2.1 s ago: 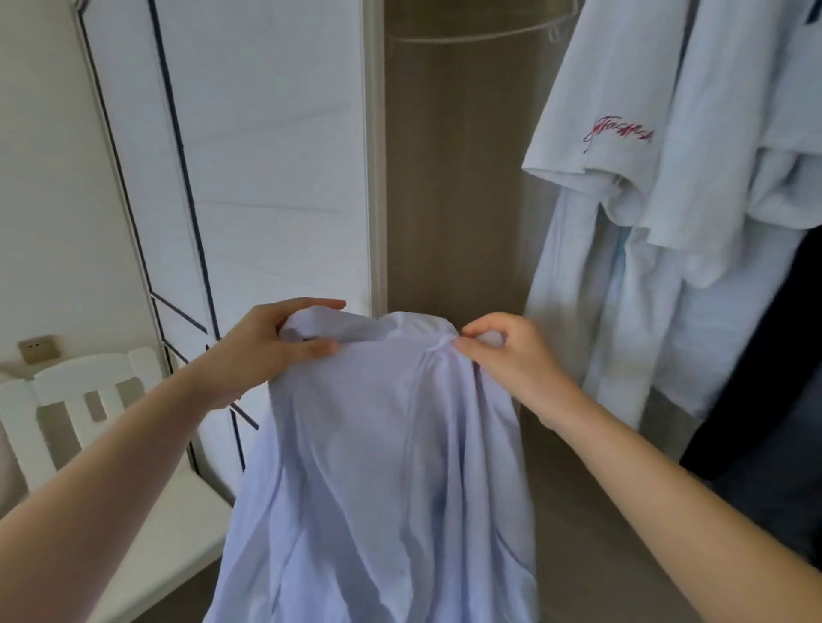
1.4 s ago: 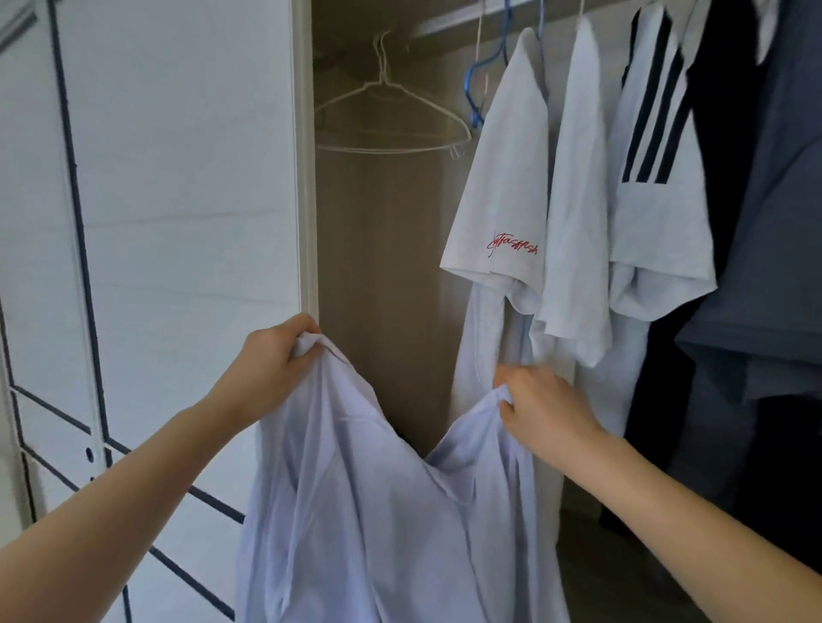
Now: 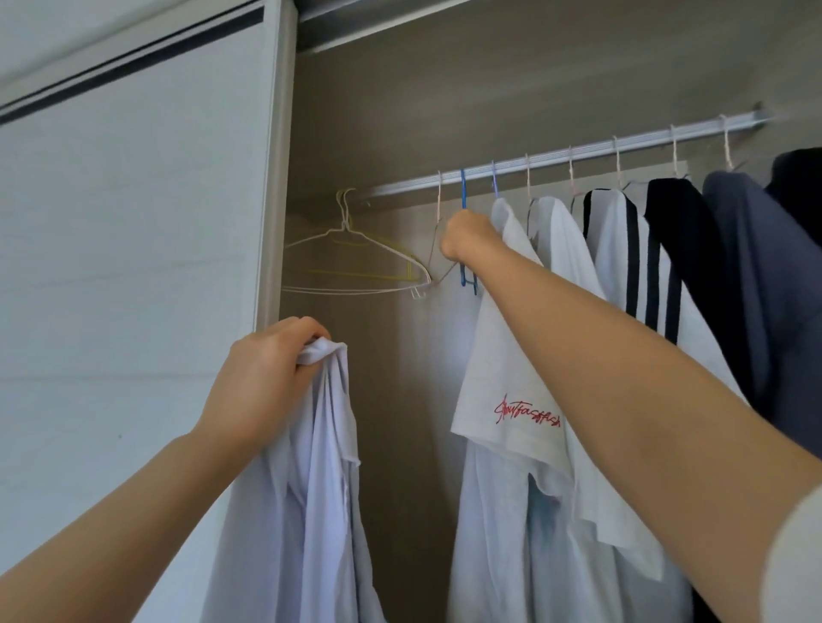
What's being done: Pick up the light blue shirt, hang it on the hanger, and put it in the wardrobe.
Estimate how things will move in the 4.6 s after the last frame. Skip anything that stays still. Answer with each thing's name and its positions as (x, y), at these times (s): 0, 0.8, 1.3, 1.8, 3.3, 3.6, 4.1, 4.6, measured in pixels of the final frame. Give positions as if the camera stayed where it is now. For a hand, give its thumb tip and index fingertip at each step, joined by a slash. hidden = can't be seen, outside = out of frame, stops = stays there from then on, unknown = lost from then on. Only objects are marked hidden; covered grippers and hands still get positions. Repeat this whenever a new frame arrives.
light blue shirt: (306, 501) (303, 508) (296, 541) (309, 553) outside outside outside hidden
blue hanger: (464, 263) (482, 208) (487, 182) (505, 184) (665, 399) outside outside outside
left hand: (323, 346)/(326, 346) (323, 359)/(326, 355) (329, 355)/(328, 354) (349, 350)/(346, 355) (378, 426)/(350, 463) (382, 561)/(358, 591) outside outside
right hand: (458, 240)/(461, 239) (482, 213)/(485, 209) (508, 221)/(504, 205) (518, 242)/(521, 222) (683, 416)/(678, 442) outside outside outside

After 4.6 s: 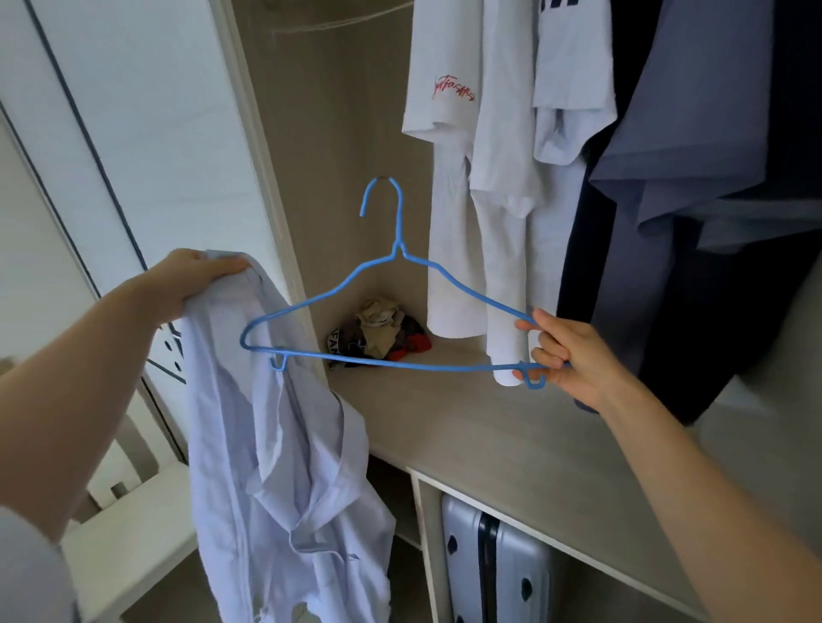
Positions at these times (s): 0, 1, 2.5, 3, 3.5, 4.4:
light blue shirt: (285, 456) (327, 416) (307, 443) (329, 440) (335, 434) (292, 428)
blue hanger: (396, 306) (375, 261) (298, 294) (322, 312) (300, 290) (289, 317)
left hand: (247, 263)/(239, 274) (336, 206)/(324, 200) (271, 262)/(280, 258) (302, 282)/(308, 281) (269, 266)/(281, 261) (256, 278)/(269, 277)
right hand: (532, 313)/(512, 328) (499, 305)/(475, 318) (451, 345)/(468, 360) (440, 308)/(454, 314) (428, 293)/(422, 264) (422, 285)/(433, 301)

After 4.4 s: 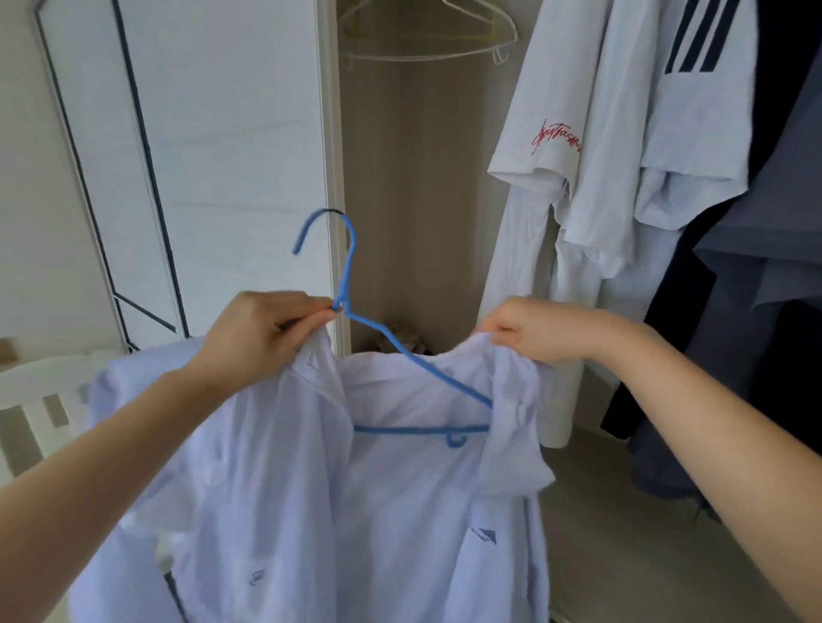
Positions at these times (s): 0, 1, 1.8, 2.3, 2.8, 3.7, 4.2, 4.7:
light blue shirt: (340, 482) (340, 453) (356, 454) (389, 453) (417, 451) (437, 421) (423, 393) (427, 366)
blue hanger: (353, 353) (337, 345) (344, 317) (377, 333) (412, 308) (453, 276) (413, 258) (429, 239)
left hand: (329, 307)/(336, 306) (320, 311)/(329, 305) (303, 325)/(306, 270) (210, 288)/(222, 287) (323, 333)/(304, 322) (384, 292)/(360, 267) (348, 248)/(334, 275) (363, 221)/(363, 236)
right hand: (494, 334)/(503, 352) (458, 279)/(451, 288) (445, 318)/(484, 331) (486, 326)/(525, 343) (515, 307)/(549, 332) (563, 288)/(605, 313) (575, 261)/(571, 285) (552, 260)/(556, 290)

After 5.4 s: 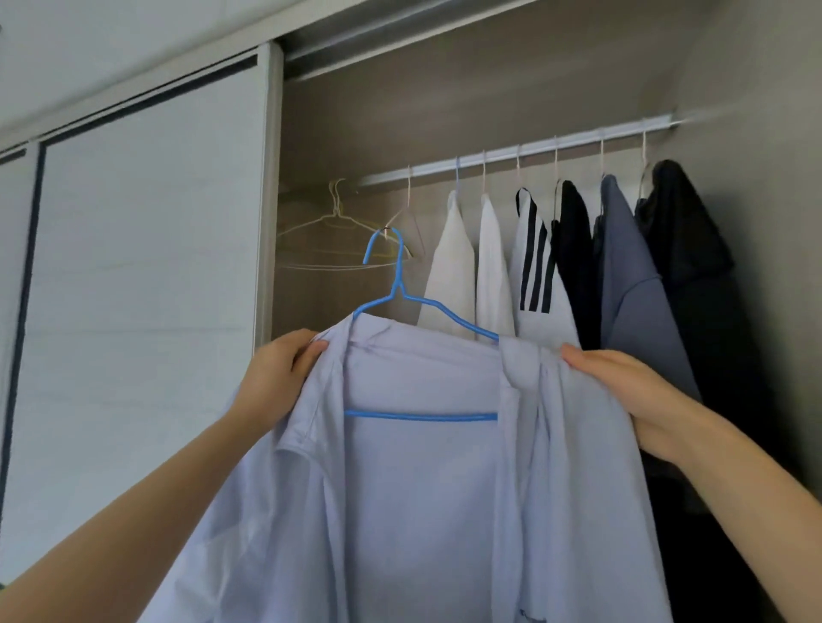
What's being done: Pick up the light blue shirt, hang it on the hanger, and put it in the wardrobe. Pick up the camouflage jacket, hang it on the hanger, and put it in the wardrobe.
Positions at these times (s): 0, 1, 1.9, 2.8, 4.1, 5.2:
light blue shirt: (417, 482) (412, 394) (383, 345) (373, 370) (366, 391) (366, 391)
blue hanger: (405, 340) (415, 194) (413, 181) (398, 214) (401, 239) hidden
left hand: (320, 338)/(323, 358) (379, 252)/(411, 256) (375, 305)/(384, 277) (374, 330)/(378, 318) (308, 445)/(310, 430) outside
right hand: (555, 345)/(533, 367) (442, 204)/(431, 210) (393, 202)/(401, 199) (387, 247)/(395, 231) (353, 434)/(356, 418) outside

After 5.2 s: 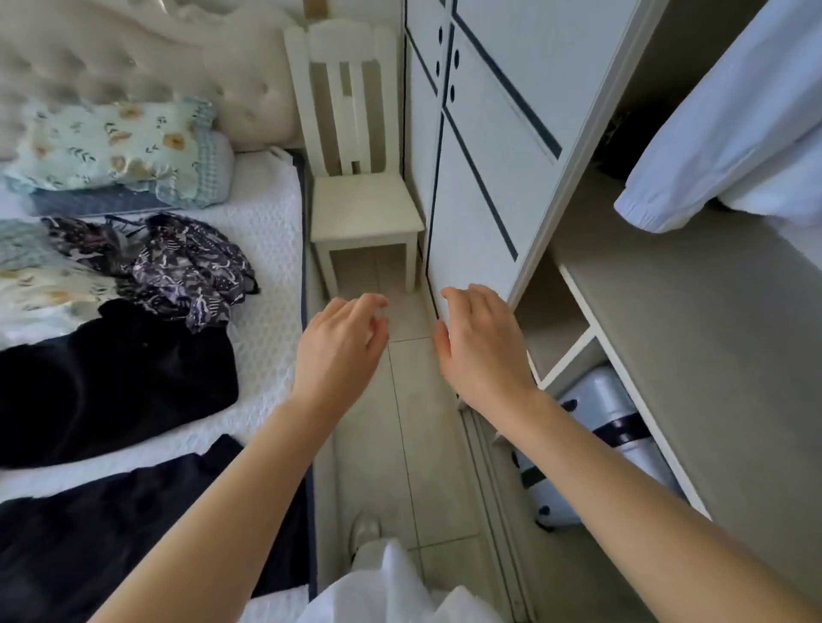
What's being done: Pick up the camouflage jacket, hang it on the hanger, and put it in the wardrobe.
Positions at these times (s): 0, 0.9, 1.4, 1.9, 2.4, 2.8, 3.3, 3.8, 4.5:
camouflage jacket: (173, 263) (173, 263) (173, 263) (173, 263) (173, 263) (183, 265) (182, 258) (172, 239) (196, 236)
left hand: (383, 315)/(383, 307) (220, 326)/(222, 324) (224, 268)/(226, 273) (197, 258)/(199, 264) (168, 267)/(153, 268) (171, 274)/(152, 275) (192, 254)/(186, 250) (207, 233)/(214, 232) (189, 222)/(179, 214)
right hand: (444, 331)/(451, 301) (300, 308)/(298, 301) (283, 247)/(280, 247) (256, 226)/(254, 229) (234, 250)/(241, 251) (229, 265)/(237, 269) (229, 263)/(240, 273) (216, 225)/(214, 224) (246, 215)/(238, 219)

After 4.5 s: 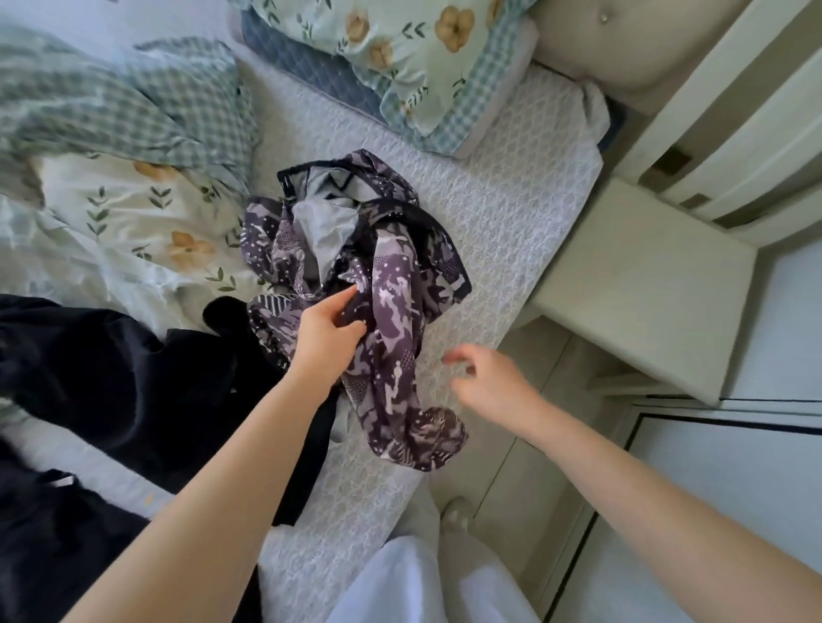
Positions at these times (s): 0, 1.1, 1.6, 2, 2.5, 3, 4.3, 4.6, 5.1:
camouflage jacket: (366, 295) (351, 378) (331, 441) (349, 484) (481, 467) (714, 469) hidden hidden hidden
left hand: (357, 322)/(353, 283) (342, 390)/(349, 412) (325, 493)/(305, 498) outside (636, 584)/(701, 523) unknown
right hand: (453, 378)/(437, 359) (350, 439)/(335, 413) (398, 394)/(354, 364) (440, 406)/(395, 390) (768, 421)/(787, 393) outside unknown

